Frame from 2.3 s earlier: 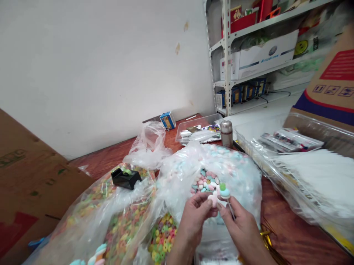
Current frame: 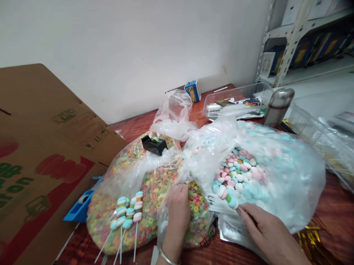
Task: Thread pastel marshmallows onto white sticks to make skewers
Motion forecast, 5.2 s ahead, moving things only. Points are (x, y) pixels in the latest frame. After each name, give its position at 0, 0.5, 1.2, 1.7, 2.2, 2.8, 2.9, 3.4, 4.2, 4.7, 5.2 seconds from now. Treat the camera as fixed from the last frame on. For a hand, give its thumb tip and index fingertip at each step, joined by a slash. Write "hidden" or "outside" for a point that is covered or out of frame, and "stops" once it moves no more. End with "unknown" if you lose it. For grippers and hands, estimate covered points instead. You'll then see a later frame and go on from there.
marshmallow skewer with blue base: (230, 199) (222, 206) (221, 207) (220, 207) (222, 206) (217, 200) (221, 199) (244, 189) (273, 175) (270, 175) (269, 176)
pink marshmallow: (222, 192) (215, 201) (214, 201) (213, 200) (214, 200) (211, 194) (215, 194) (242, 183) (271, 168) (267, 168) (266, 168)
left hand: (186, 192)/(191, 188) (190, 191)/(192, 192) (209, 198)/(207, 195) (205, 193)/(202, 192) (206, 192)/(204, 193) (207, 184)/(216, 187) (210, 184)/(221, 191) (239, 176)/(247, 178) (240, 165)/(251, 160) (245, 154)/(248, 153) (239, 164)/(252, 165)
right hand: (237, 210)/(237, 219) (233, 218)/(232, 228) (233, 220)/(232, 230) (230, 218)/(230, 230) (233, 220)/(231, 225) (230, 216)/(221, 213) (231, 215)/(224, 217) (248, 196)/(237, 195) (277, 182)/(260, 186) (276, 182)/(257, 186) (275, 182)/(256, 187)

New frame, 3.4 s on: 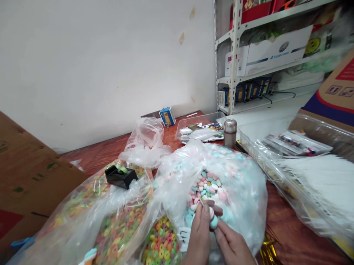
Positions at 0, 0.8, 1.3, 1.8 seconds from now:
marshmallow skewer with blue base: (212, 219) (234, 199) (232, 199) (231, 200)
pink marshmallow: (210, 213) (232, 191) (229, 191) (228, 192)
left hand: (206, 205)/(214, 205) (210, 190)/(218, 184) (212, 179)/(216, 177) (209, 190)/(219, 189)
right hand: (215, 227)/(208, 228) (237, 206)/(227, 211) (235, 206)/(224, 212) (235, 207)/(224, 214)

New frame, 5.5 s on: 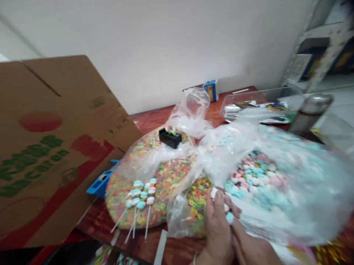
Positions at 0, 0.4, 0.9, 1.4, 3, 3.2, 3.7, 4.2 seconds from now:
marshmallow skewer with blue base: (226, 211) (136, 184) (142, 185) (140, 187) stops
white stick skewer with white marshmallow base: hidden hidden hidden hidden (299, 209) (323, 199) (291, 193) (292, 191)
left hand: (218, 189)/(223, 194) (152, 173)/(147, 170) (151, 176)/(144, 171) (233, 196)/(229, 189) (267, 215)/(268, 206) (242, 178)/(250, 175) (242, 172)/(245, 171) (251, 162)/(256, 160)
right hand: (232, 234)/(220, 223) (254, 234)/(247, 235) (251, 209)/(245, 214) (255, 216)/(250, 206) (316, 195)/(298, 187) (321, 191)/(305, 185) (292, 190)/(275, 188) (290, 189)/(273, 189)

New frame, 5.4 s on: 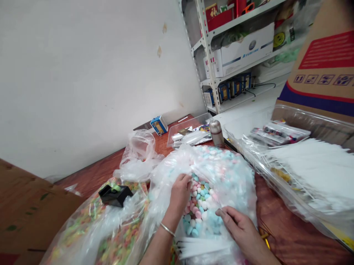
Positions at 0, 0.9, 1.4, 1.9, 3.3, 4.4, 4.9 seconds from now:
white stick skewer with white marshmallow base: (224, 213) (219, 217) (212, 253) (213, 264) outside outside (167, 260)
white marshmallow: hidden (206, 226) (191, 223) (195, 225) outside outside (165, 260)
left hand: (190, 183)/(195, 181) (210, 232)/(210, 214) (197, 228)/(194, 218) (198, 233)/(196, 220) outside outside/(168, 264) (153, 253)/(152, 242)
right hand: (219, 213)/(220, 223) (211, 229)/(207, 217) outside/(212, 264) outside outside outside outside

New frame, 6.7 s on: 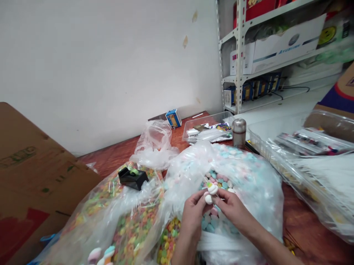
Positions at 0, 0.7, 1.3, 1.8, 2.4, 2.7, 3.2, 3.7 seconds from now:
white stick skewer with white marshmallow base: (213, 189) (222, 217) (222, 220) (222, 227) (205, 234) (202, 252) (207, 256) (211, 258)
white marshmallow: (213, 189) (222, 218) (223, 221) (223, 229) (207, 237) (206, 255) (211, 259) (216, 263)
pale pink and white marshmallow: (209, 199) (200, 194) (203, 196) (210, 206) (196, 228) (194, 245) (200, 251) (202, 249)
left hand: (208, 193)/(211, 190) (204, 195)/(199, 191) (208, 199)/(204, 193) (212, 213)/(213, 202) (176, 245)/(182, 241) (179, 239)/(178, 238) (188, 254)/(191, 252) (173, 240)/(178, 233)
right hand: (212, 197)/(207, 197) (225, 224)/(225, 237) (224, 226)/(222, 242) (222, 235)/(224, 257) (211, 248)/(216, 261) outside outside outside

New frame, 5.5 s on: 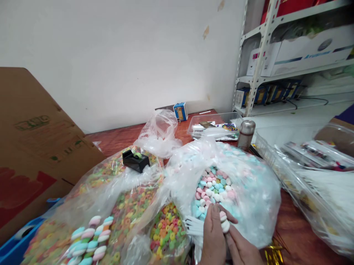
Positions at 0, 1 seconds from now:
white stick skewer with white marshmallow base: (225, 223) (219, 185)
white marshmallow: (225, 226) (220, 186)
left hand: (215, 205)/(230, 218) (209, 202)/(212, 200)
right hand: (226, 232)/(216, 223) (216, 188)/(218, 196)

